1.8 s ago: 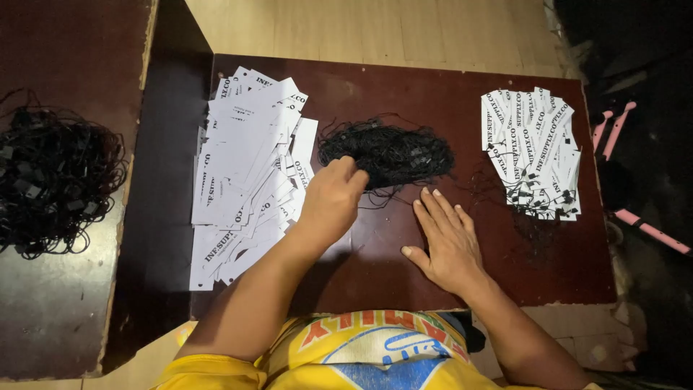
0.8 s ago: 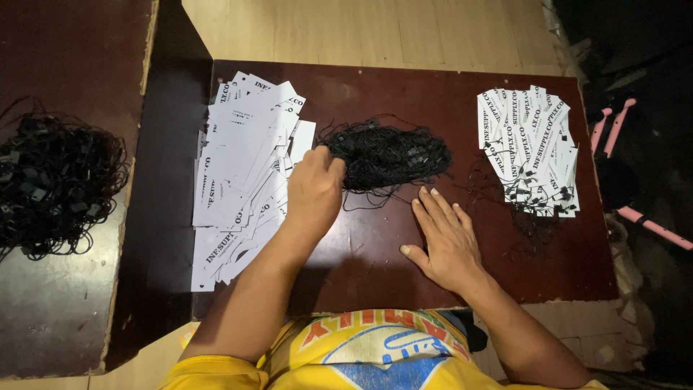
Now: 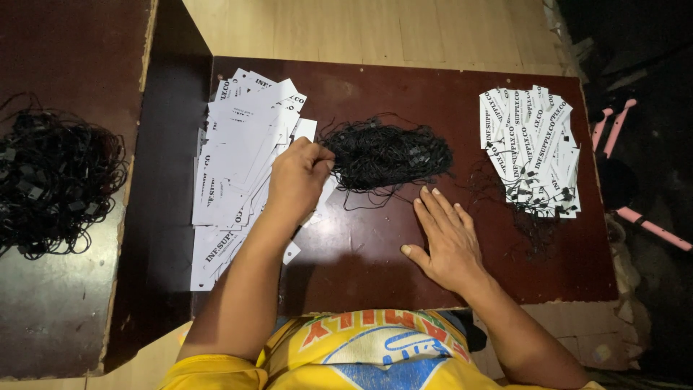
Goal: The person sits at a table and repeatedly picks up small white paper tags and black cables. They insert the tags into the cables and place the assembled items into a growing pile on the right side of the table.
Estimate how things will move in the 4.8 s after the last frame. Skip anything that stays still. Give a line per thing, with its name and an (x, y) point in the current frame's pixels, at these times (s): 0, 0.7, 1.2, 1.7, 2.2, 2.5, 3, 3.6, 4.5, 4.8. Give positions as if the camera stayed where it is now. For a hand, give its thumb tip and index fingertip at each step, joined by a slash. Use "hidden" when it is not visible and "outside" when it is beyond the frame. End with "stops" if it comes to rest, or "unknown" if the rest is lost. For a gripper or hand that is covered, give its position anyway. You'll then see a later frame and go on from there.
black tag cable: (336, 173) (337, 176) (333, 171) (331, 165) (337, 168) (344, 182) (379, 199) (368, 204) (347, 219) (349, 217)
left hand: (329, 165)/(331, 160) (330, 180)/(329, 176) (328, 166)/(324, 174) (327, 158)/(324, 169) (334, 158)/(331, 172) (342, 169)/(337, 173) (368, 193)/(364, 194) (371, 197)/(364, 203) (259, 149)/(239, 147) (250, 140)/(241, 143)
right hand: (401, 248)/(416, 202) (402, 246)/(416, 202) (403, 247)/(416, 202) (402, 246)/(416, 202) (402, 247)/(416, 203) (405, 245)/(417, 202) (392, 217)/(395, 203) (369, 199)/(370, 200) (350, 223)/(353, 226) (351, 222)/(354, 225)

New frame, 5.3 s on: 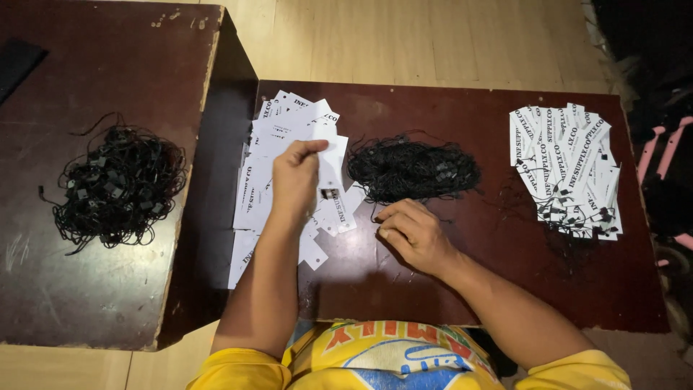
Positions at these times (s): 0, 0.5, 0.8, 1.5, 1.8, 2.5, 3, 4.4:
white paper tag: (327, 163) (341, 165) (339, 174) (348, 167) (358, 173) (374, 202) (377, 208) (380, 230)
black tag cable: (376, 222) (378, 217) (377, 220) (376, 216) (376, 216) (387, 211) (394, 207) (400, 211)
left hand: (313, 164)/(326, 149) (339, 165)/(336, 165) (340, 166)/(334, 169) (350, 162)/(362, 151) (363, 169)/(370, 152) (384, 192)/(392, 175) (388, 194)/(397, 183) (394, 205)/(396, 204)
right hand: (380, 228)/(382, 231) (388, 214)/(389, 220) (386, 216)/(388, 221) (387, 215)/(389, 220) (388, 215)/(388, 218) (398, 206)/(399, 208) (403, 202)/(403, 205) (400, 205)/(402, 211)

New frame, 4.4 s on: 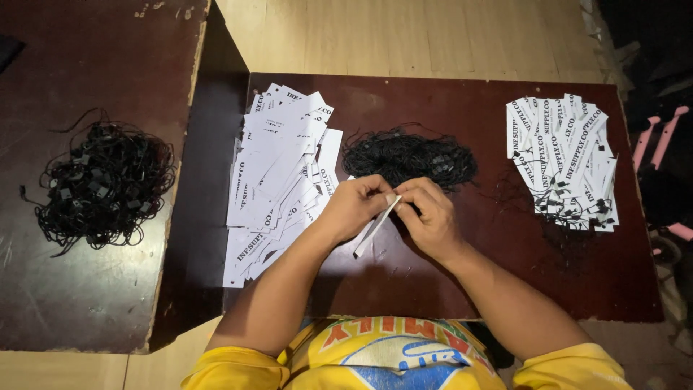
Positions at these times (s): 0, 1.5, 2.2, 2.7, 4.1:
white paper tag: (377, 225) (377, 230) (378, 191) (394, 180) (413, 153)
black tag cable: (396, 206) (394, 206) (380, 213) (394, 209) (388, 211)
left hand: (391, 200)/(392, 199) (385, 193)/(386, 197) (362, 167)/(359, 168) (399, 193)/(399, 181) (373, 175)/(366, 179)
right hand: (396, 200)/(398, 205) (395, 205)/(395, 196) (400, 202)/(401, 203) (409, 191)/(411, 191) (421, 179)/(422, 178)

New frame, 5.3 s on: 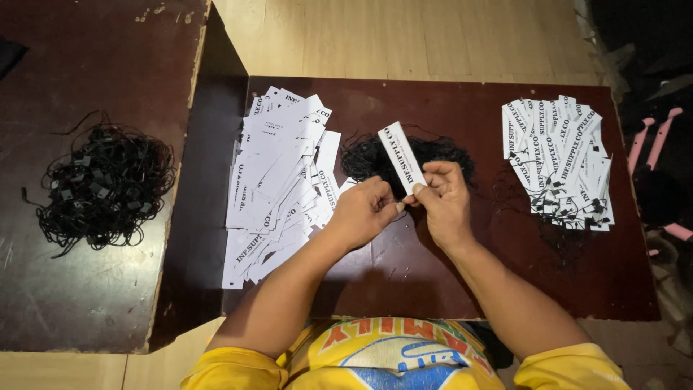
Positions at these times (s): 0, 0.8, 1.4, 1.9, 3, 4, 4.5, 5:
white paper tag: (402, 158) (455, 169) (499, 178) (548, 165) (521, 142) (524, 129) stops
black tag cable: (403, 209) (431, 212) (469, 208) (478, 209) (482, 206) (494, 187) hidden hidden
left hand: (400, 207)/(387, 208) (427, 239)/(437, 210) (453, 211)/(461, 195) (452, 221)/(461, 203) (451, 220)/(459, 203) (454, 219)/(460, 202) (454, 219)/(459, 203) (454, 209)/(459, 208)
right hand: (416, 186)/(426, 170) (448, 204)/(455, 197) (487, 208)/(492, 205) (525, 201)/(528, 195) (528, 178)/(534, 169) (498, 208)/(486, 203) (503, 201)/(507, 199) (496, 185)/(495, 172)

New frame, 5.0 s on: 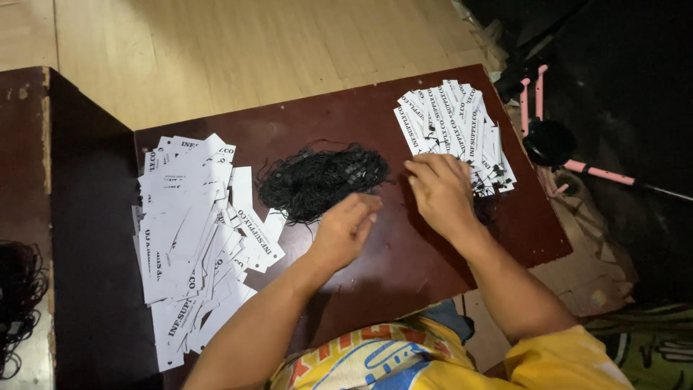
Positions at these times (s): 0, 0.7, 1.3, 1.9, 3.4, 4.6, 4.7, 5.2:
black tag cable: hidden (353, 205) (348, 210) (347, 212) (358, 211) (353, 205) (352, 204) (363, 215)
left hand: (378, 214)/(383, 212) (329, 215)/(324, 215) (337, 220)/(334, 217) (335, 219)/(335, 214) (353, 219)/(353, 205) (330, 203)/(330, 201) (327, 200)/(327, 199) (361, 221)/(356, 215)
right hand: (412, 178)/(407, 167) (380, 194)/(379, 193) (358, 211)/(357, 213) (360, 210)/(357, 209) (364, 204)/(368, 211) (371, 197)/(362, 200) (372, 198)/(365, 201) (361, 219)/(347, 199)

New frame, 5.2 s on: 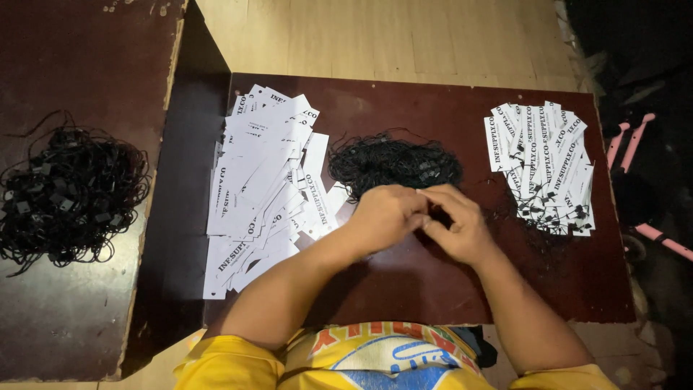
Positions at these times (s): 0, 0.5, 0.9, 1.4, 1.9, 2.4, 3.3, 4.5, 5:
black tag cable: (427, 214) (420, 205) (421, 197) (421, 216) (425, 217) (420, 215) (403, 224) (355, 231) (349, 225)
left hand: (422, 220)/(420, 213) (408, 192)/(402, 190) (394, 173)/(389, 169) (423, 199)/(407, 203) (429, 208)/(413, 221) (427, 205)/(407, 217) (356, 179)/(342, 177) (291, 170)/(269, 158) (289, 162)/(272, 155)
right hand: (423, 218)/(416, 194) (438, 205)/(430, 205) (448, 200)/(441, 197) (433, 216)/(427, 209) (422, 219)/(424, 215) (422, 211)/(422, 217) (408, 217)/(407, 222) (355, 226)/(356, 226) (353, 219)/(351, 217)

